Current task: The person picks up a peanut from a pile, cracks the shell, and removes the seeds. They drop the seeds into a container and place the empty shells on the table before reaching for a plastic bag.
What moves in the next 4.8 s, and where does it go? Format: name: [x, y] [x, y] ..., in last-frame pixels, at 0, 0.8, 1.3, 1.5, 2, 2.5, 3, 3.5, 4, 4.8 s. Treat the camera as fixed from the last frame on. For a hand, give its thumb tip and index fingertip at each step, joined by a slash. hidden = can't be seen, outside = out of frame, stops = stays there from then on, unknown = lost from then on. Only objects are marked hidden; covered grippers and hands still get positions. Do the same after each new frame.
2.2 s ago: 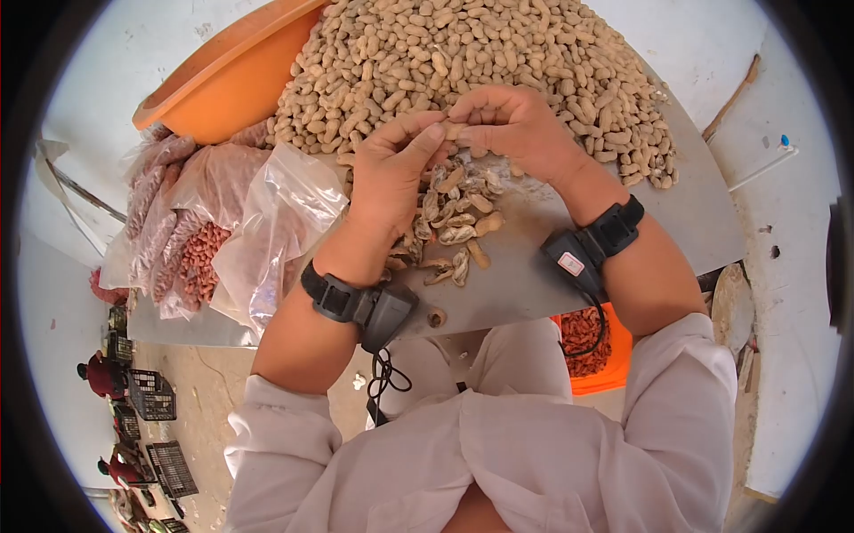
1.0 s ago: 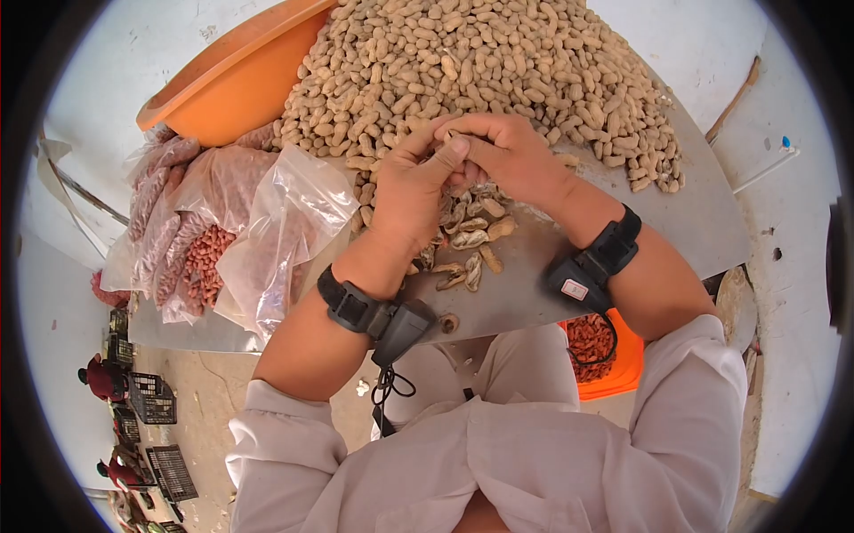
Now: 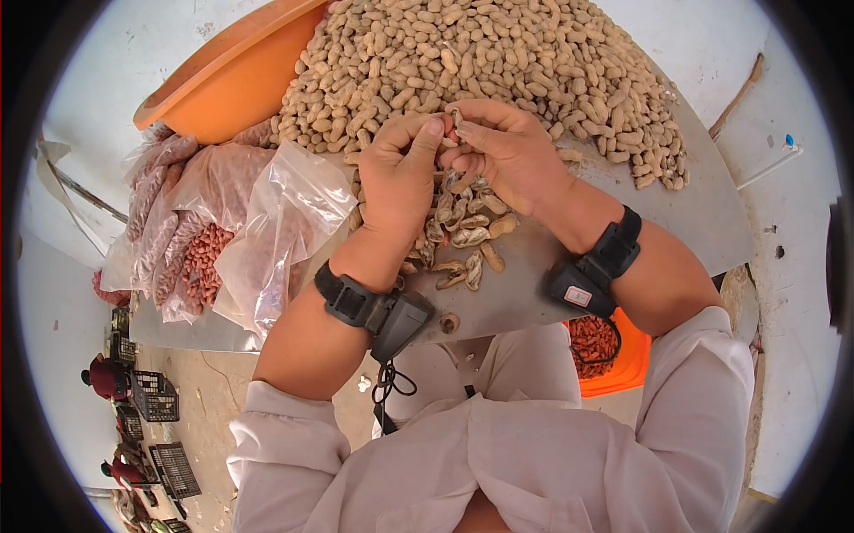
tan peanut pod: hidden hidden hidden hidden [503, 143] [466, 137] [448, 128] [449, 123] [459, 117] [457, 121]
left hand: [437, 126]/[447, 126] [442, 131]/[441, 117] [458, 148]/[455, 128] [455, 146]/[450, 134] [451, 149]/[451, 145] [465, 143]/[463, 125] [448, 132]/[450, 126] [447, 129]/[453, 120] [450, 133]/[455, 116] [459, 146]/[453, 122]
right hand: [464, 124]/[448, 113] [471, 127]/[454, 121] [467, 131]/[454, 128] [465, 128]/[455, 130] [517, 143]/[517, 133] [478, 138]/[461, 143] [457, 135]/[454, 134] [462, 133]/[469, 144] [477, 111]/[467, 135] [481, 106]/[466, 112]

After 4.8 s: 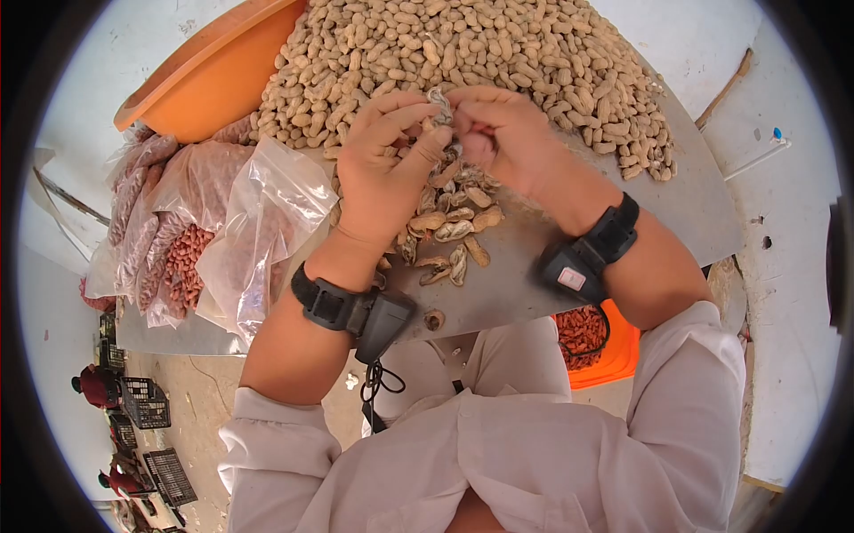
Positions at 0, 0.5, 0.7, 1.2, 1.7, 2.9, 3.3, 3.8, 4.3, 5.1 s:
tan peanut pod: hidden hidden [462, 136] [439, 114] [432, 116] [421, 116] [438, 127] hidden hidden hidden
tan peanut pod: hidden hidden hidden hidden hidden hidden hidden [510, 160] [505, 161] [437, 131]
left hand: [441, 137]/[435, 112] [416, 133]/[422, 126] [421, 125]/[421, 116] [432, 125]/[435, 102] [432, 125]/[439, 120] [410, 117]/[427, 102] [437, 140]/[443, 109] [425, 147]/[431, 132] [433, 147]/[436, 130] [444, 133]/[451, 134]
right hand: [464, 96]/[449, 103] [474, 138]/[480, 127] [466, 140]/[470, 130] [453, 119]/[441, 105] [444, 119]/[433, 108] [446, 106]/[434, 118] [455, 97]/[445, 132] [509, 94]/[509, 94] [514, 163]/[517, 147] [434, 155]/[417, 118]

